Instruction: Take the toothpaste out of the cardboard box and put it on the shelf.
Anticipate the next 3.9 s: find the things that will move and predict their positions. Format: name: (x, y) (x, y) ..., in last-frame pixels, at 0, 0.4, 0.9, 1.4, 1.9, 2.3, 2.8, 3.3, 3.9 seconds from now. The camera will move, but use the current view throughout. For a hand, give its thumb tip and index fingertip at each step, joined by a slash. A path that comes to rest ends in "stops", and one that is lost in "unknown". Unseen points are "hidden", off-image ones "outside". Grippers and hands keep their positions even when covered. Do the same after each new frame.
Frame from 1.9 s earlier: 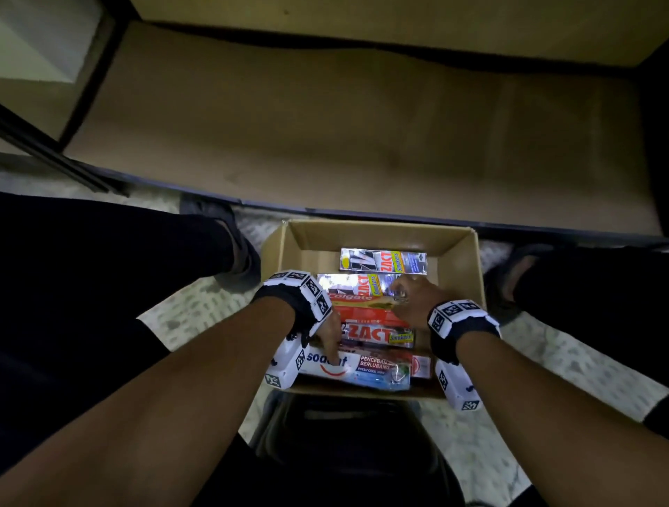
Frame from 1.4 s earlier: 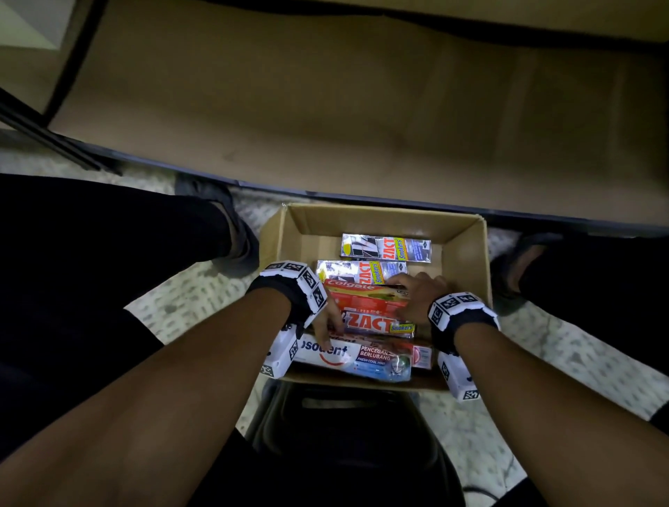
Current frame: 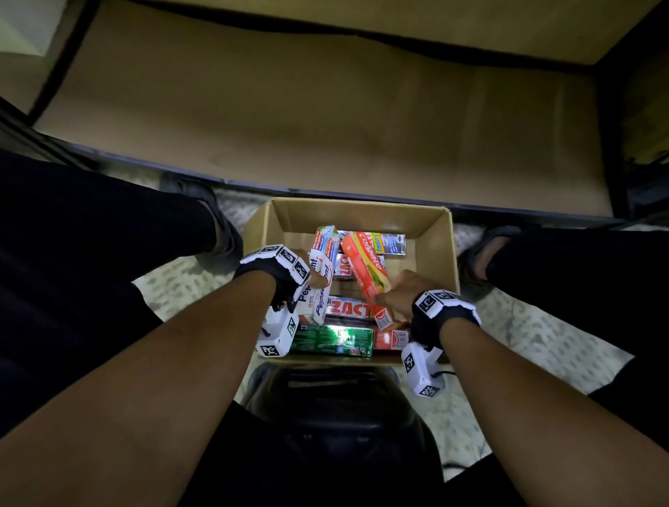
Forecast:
white and blue Pepsodent toothpaste box: (320, 274) (321, 276) (322, 276) (329, 265) (360, 210) outside hidden hidden hidden
red Colgate toothpaste box: (368, 276) (368, 271) (368, 272) (377, 261) (422, 212) (629, 25) hidden hidden outside
left hand: (324, 288)/(312, 279) (330, 270)/(311, 272) (335, 266)/(317, 277) (339, 260)/(324, 261) (370, 199)/(339, 192) outside unknown
right hand: (368, 300)/(394, 291) (356, 289)/(378, 267) (356, 278)/(375, 259) (365, 264)/(378, 250) (407, 216)/(428, 193) (613, 6)/outside unknown

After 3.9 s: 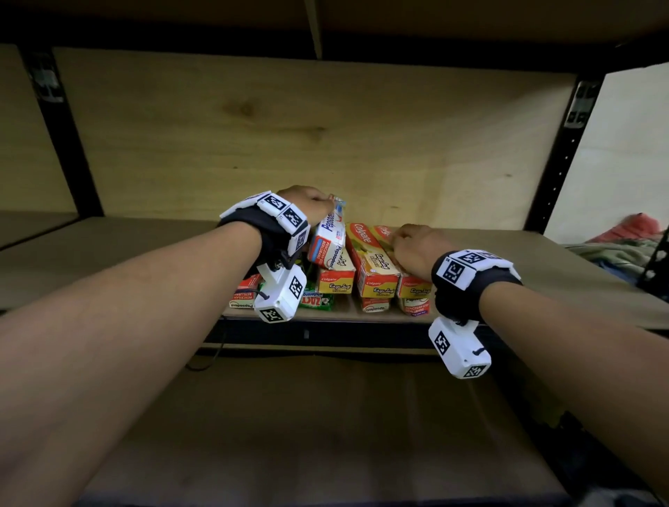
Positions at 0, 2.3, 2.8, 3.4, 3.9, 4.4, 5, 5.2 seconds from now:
right hand: (390, 231)/(395, 241) outside outside outside outside outside outside outside

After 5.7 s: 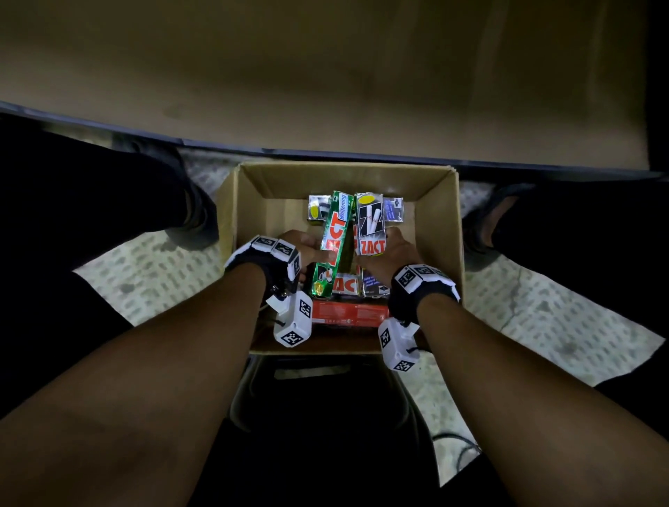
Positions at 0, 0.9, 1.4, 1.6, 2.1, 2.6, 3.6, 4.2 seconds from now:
green Zact toothpaste box: (332, 244) (346, 213) outside hidden hidden hidden hidden hidden
silver and black Zact toothpaste box: (371, 240) (404, 226) outside hidden hidden hidden hidden hidden
left hand: (338, 257)/(325, 253) (358, 219)/(330, 213) unknown
right hand: (351, 255)/(383, 232) (381, 246)/(403, 214) outside unknown

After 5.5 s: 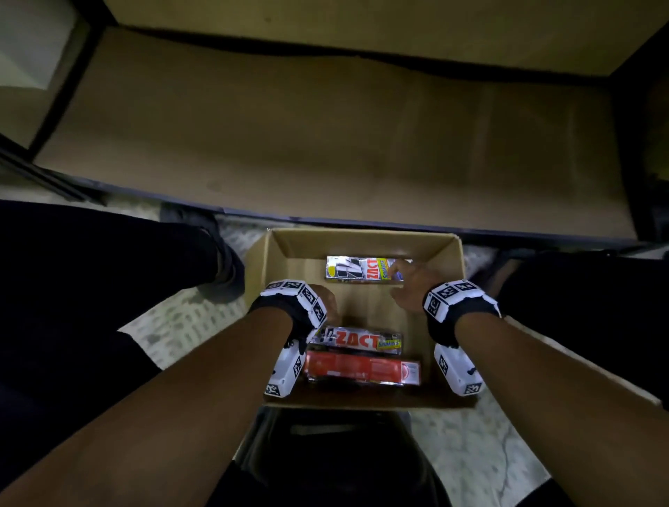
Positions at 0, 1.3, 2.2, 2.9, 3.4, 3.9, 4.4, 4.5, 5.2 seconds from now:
silver and black Zact toothpaste box: (368, 270) (370, 285) (387, 306) (384, 305) (386, 302) (396, 292) (455, 234) (484, 206) hidden
silver and black Zact toothpaste box: (356, 340) (348, 332) (339, 305) (338, 299) (337, 297) (351, 287) (372, 221) (384, 187) hidden
left hand: (332, 322)/(327, 323) (331, 331)/(315, 333) (331, 323)/(319, 321) (344, 309)/(332, 296) (347, 305)/(331, 294) (368, 286)/(345, 284) (397, 229)/(364, 221) (413, 194)/(377, 188) unknown
right hand: (395, 291)/(391, 277) (382, 311)/(396, 292) (377, 334)/(405, 312) (374, 316)/(406, 289) (374, 315)/(396, 292) (375, 311)/(403, 282) (434, 270)/(472, 229) (457, 251)/(502, 200) unknown

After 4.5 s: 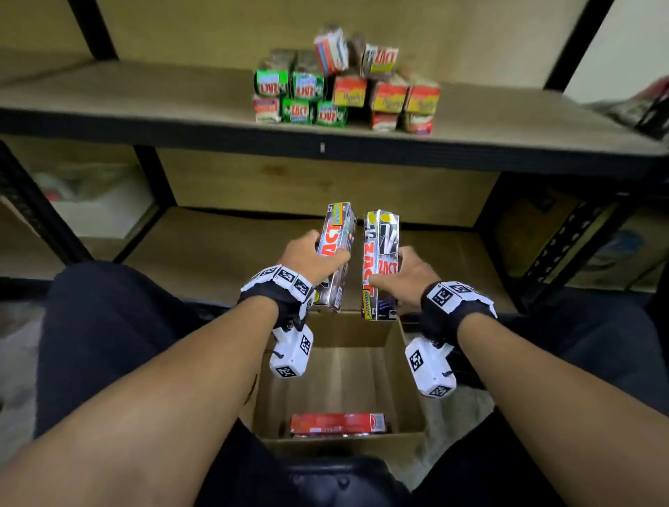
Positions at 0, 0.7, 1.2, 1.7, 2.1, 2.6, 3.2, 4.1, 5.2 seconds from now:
silver and black Zact toothpaste box: (380, 264) (420, 56) (421, 48) (407, 66) (406, 55) (410, 60) (410, 60) hidden hidden
silver and black Zact toothpaste box: (333, 255) (332, 48) (295, 40) (293, 59) (291, 59) (289, 44) (289, 44) hidden hidden
red Colgate toothpaste box: (338, 423) (338, 423) (338, 423) (338, 423) (338, 423) (338, 423) (338, 423) (329, 428) (359, 401)
left hand: (343, 253)/(330, 255) (350, 22)/(326, 35) outside/(282, 11) (323, 21)/(282, 38) (301, 7)/(277, 15) (325, 58)/(307, 83) (328, 263)/(318, 271) (306, 379)/(301, 383) unknown
right hand: (367, 278)/(386, 260) (396, 62)/(419, 59) (403, 32)/(436, 20) (393, 27)/(406, 40) (409, 31)/(412, 47) (399, 85)/(414, 98) (362, 272)/(363, 282) (346, 439)/(338, 419) (370, 396)/(365, 401)

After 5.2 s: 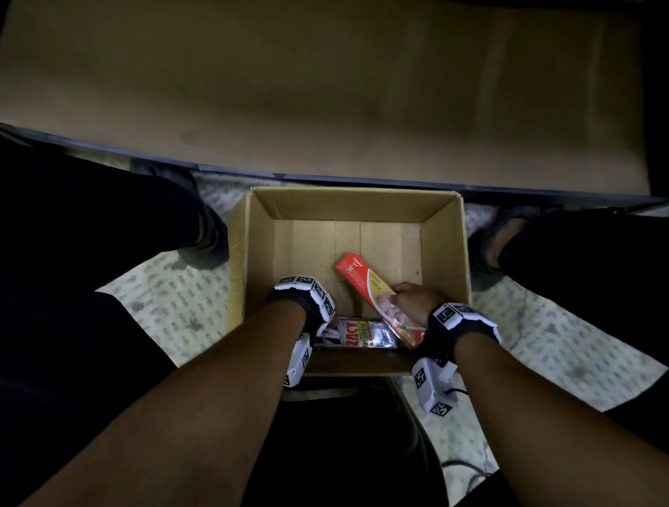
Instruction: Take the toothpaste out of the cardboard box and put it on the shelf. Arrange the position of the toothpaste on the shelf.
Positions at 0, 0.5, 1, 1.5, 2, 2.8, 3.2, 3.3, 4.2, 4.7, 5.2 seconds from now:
red Colgate toothpaste box: (380, 299) (379, 303) (382, 295) (385, 296) (387, 295) (376, 301) (370, 293) (369, 293) (375, 296) (419, 343) hidden
silver and black Zact toothpaste box: (355, 333) (354, 332) (352, 331) (344, 295) (352, 294) (333, 302) (332, 298) (331, 297) (328, 288) (345, 288) (389, 131)
right hand: (396, 299)/(388, 299) (379, 325)/(384, 301) (378, 309)/(387, 290) (381, 304)/(388, 290) (380, 305)/(390, 289) (370, 312)/(390, 308) (365, 299)/(383, 291) (353, 304)/(376, 284) (369, 300)/(391, 284) (397, 305)/(406, 295) (608, 254)/(620, 214)

